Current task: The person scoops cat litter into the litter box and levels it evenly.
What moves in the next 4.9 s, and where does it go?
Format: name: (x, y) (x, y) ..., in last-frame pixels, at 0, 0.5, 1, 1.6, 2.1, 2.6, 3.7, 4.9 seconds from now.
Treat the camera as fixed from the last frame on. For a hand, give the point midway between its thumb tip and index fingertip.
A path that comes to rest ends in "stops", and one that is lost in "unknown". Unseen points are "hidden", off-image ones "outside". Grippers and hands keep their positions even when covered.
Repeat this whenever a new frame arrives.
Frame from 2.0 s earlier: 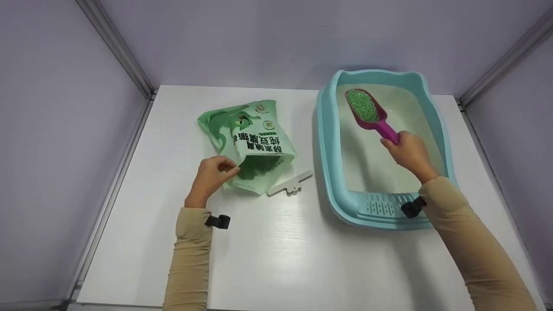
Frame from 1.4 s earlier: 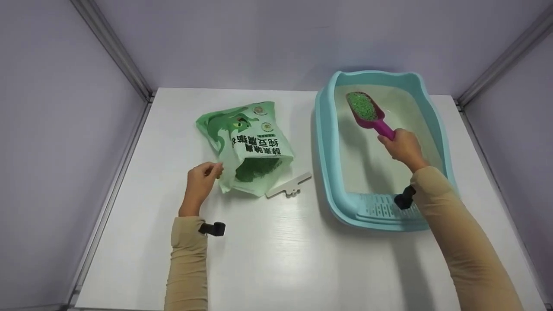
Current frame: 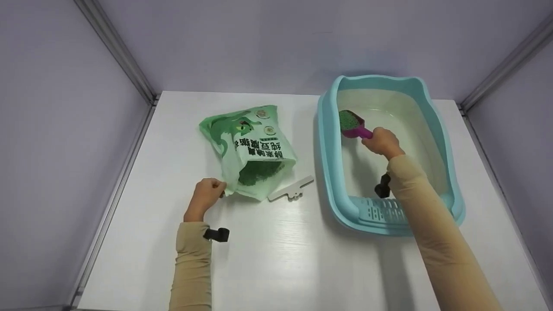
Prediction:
magenta plastic scoop: (354, 127) (353, 126) (356, 120) (363, 117) (367, 114) (371, 110) (381, 117) (381, 131)
right hand: (367, 141) (365, 137) (369, 131) (374, 132) (378, 130) (382, 127) (390, 134) (395, 147)

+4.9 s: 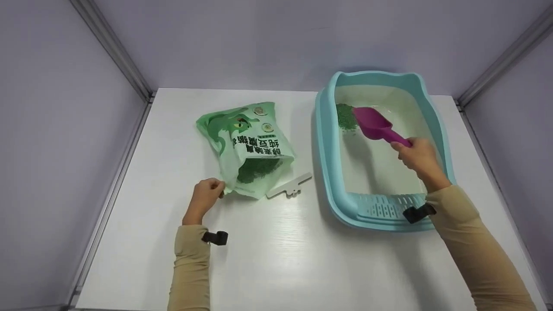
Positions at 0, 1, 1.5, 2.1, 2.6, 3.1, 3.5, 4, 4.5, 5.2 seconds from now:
magenta plastic scoop: (378, 128) (377, 140) (378, 140) (360, 142) (336, 156) (309, 175) (297, 183) (286, 185) (275, 189) (268, 192)
left hand: (226, 185) (228, 187) (229, 188) (243, 198) (244, 196) (246, 193) (245, 194) stops
right hand: (393, 143) (394, 158) (397, 163) (383, 167) (362, 180) (338, 196) (328, 202) (311, 202) (300, 203) (289, 206)

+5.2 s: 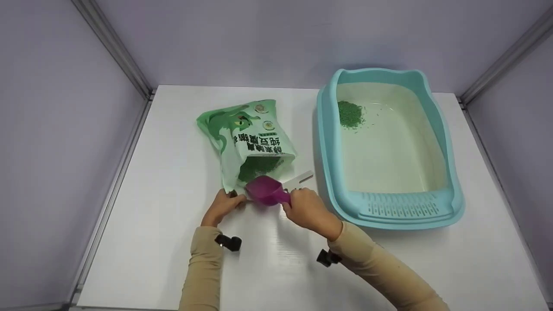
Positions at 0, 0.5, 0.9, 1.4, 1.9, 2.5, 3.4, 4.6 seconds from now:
magenta plastic scoop: (269, 191) (262, 187) (255, 181) (252, 177) (253, 176) (254, 179) (260, 177) (266, 182)
right hand: (291, 204) (279, 199) (269, 194) (266, 190) (268, 192) (269, 199) (276, 198) (288, 208)

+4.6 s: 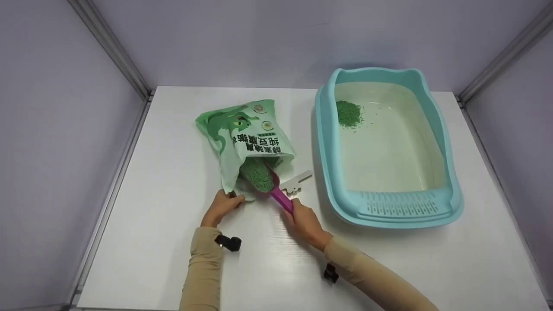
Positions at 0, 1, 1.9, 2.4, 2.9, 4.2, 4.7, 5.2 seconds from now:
magenta plastic scoop: (265, 182) (269, 188) (273, 192) (274, 192) (275, 191) (292, 181) (299, 176) (306, 170)
right hand: (288, 208) (296, 213) (302, 217) (304, 217) (307, 217) (324, 207) (332, 204) (339, 199)

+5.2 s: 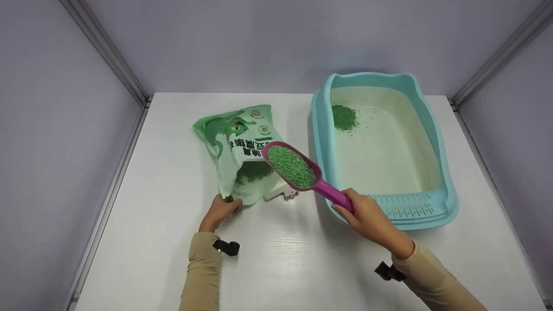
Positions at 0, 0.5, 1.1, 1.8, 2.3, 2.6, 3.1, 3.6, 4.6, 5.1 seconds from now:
magenta plastic scoop: (302, 174) (313, 166) (329, 157) (339, 151) (347, 146) (351, 142) (361, 136) (367, 131) (377, 122) (378, 118)
right hand: (335, 202) (345, 197) (357, 188) (366, 180) (374, 176) (378, 173) (386, 167) (392, 160) (399, 149) (398, 143)

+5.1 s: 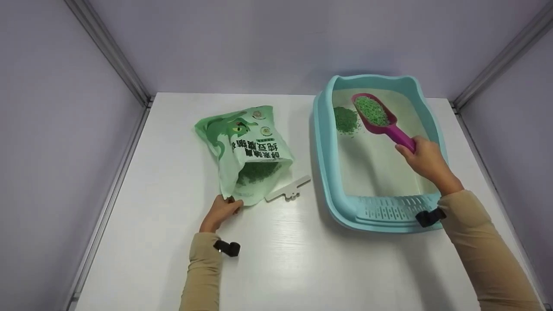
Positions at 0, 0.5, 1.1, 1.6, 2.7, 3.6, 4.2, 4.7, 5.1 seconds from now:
magenta plastic scoop: (380, 120) (381, 116) (381, 113) (380, 113) (373, 124) (374, 122) (388, 119) (400, 119) (408, 121)
right hand: (400, 146) (400, 141) (398, 136) (396, 134) (384, 139) (384, 134) (397, 131) (407, 131) (414, 134)

